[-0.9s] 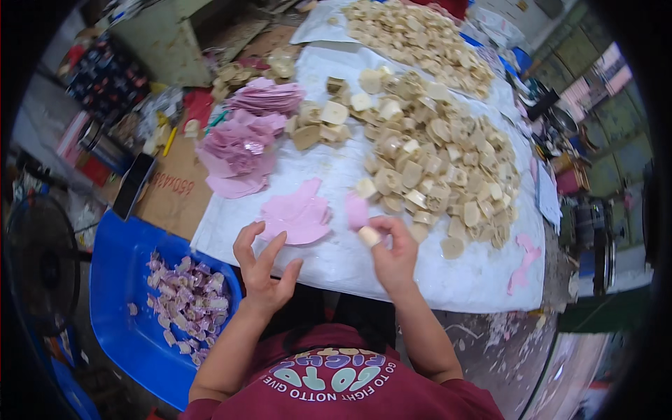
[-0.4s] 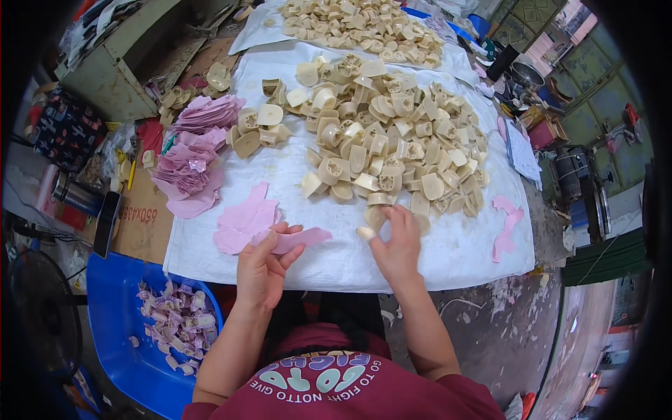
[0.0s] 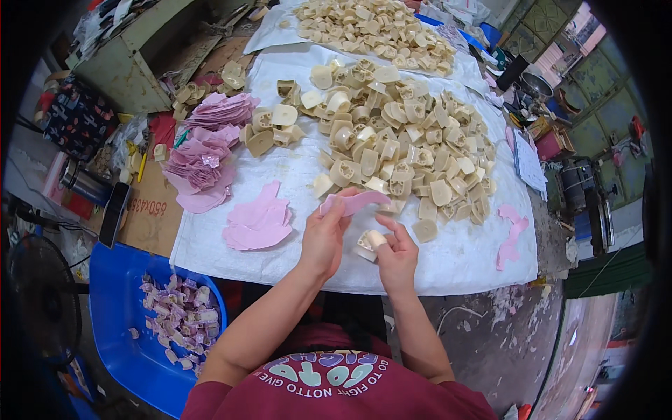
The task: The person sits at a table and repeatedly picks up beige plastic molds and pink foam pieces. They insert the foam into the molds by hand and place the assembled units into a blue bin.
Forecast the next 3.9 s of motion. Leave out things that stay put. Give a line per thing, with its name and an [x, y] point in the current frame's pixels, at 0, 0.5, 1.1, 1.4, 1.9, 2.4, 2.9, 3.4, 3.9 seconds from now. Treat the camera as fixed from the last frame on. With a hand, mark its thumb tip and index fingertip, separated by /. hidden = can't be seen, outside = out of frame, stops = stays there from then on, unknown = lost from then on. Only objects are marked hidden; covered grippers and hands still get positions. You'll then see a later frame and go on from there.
pink foam strip: [354, 202] [304, 211] [286, 217] [292, 228] [292, 238] [307, 234] [308, 252] [309, 267] [309, 255]
beige plastic mold: [368, 247] [291, 264] [281, 276] [306, 266] [299, 266] [305, 252] [310, 258] [307, 265] [312, 251]
left hand: [339, 199]/[351, 191] [278, 213]/[297, 201] [268, 212]/[283, 201] [268, 221]/[289, 209] [276, 241]/[299, 220] [287, 244]/[299, 230] [307, 257]/[310, 247] [306, 262]/[312, 230] [298, 252]/[309, 241]
right hand: [372, 242]/[376, 220] [300, 271]/[293, 235] [295, 277]/[289, 249] [318, 279]/[312, 254] [318, 273]/[321, 254] [328, 263]/[326, 245] [324, 268]/[318, 252] [324, 268]/[316, 256] [317, 258]/[318, 246]

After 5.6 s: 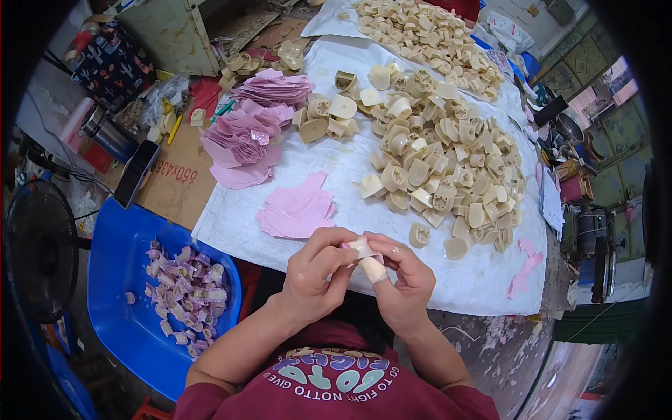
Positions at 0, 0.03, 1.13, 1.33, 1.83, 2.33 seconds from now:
pink foam strip: [358, 252] [358, 253] [336, 234] [341, 244] [345, 262] [349, 245]
beige plastic mold: [360, 248] [359, 248] [340, 238] [345, 232] [345, 252] [344, 237]
left hand: [350, 259]/[355, 251] [351, 257]/[355, 250] [349, 241]/[343, 216] [331, 227]/[347, 211] [340, 228]/[338, 194] [336, 212]/[333, 190]
right hand: [366, 265]/[368, 242] [368, 264]/[371, 243] [367, 244]/[363, 236] [363, 253]/[358, 236] [355, 241]/[343, 214] [345, 249]/[336, 216]

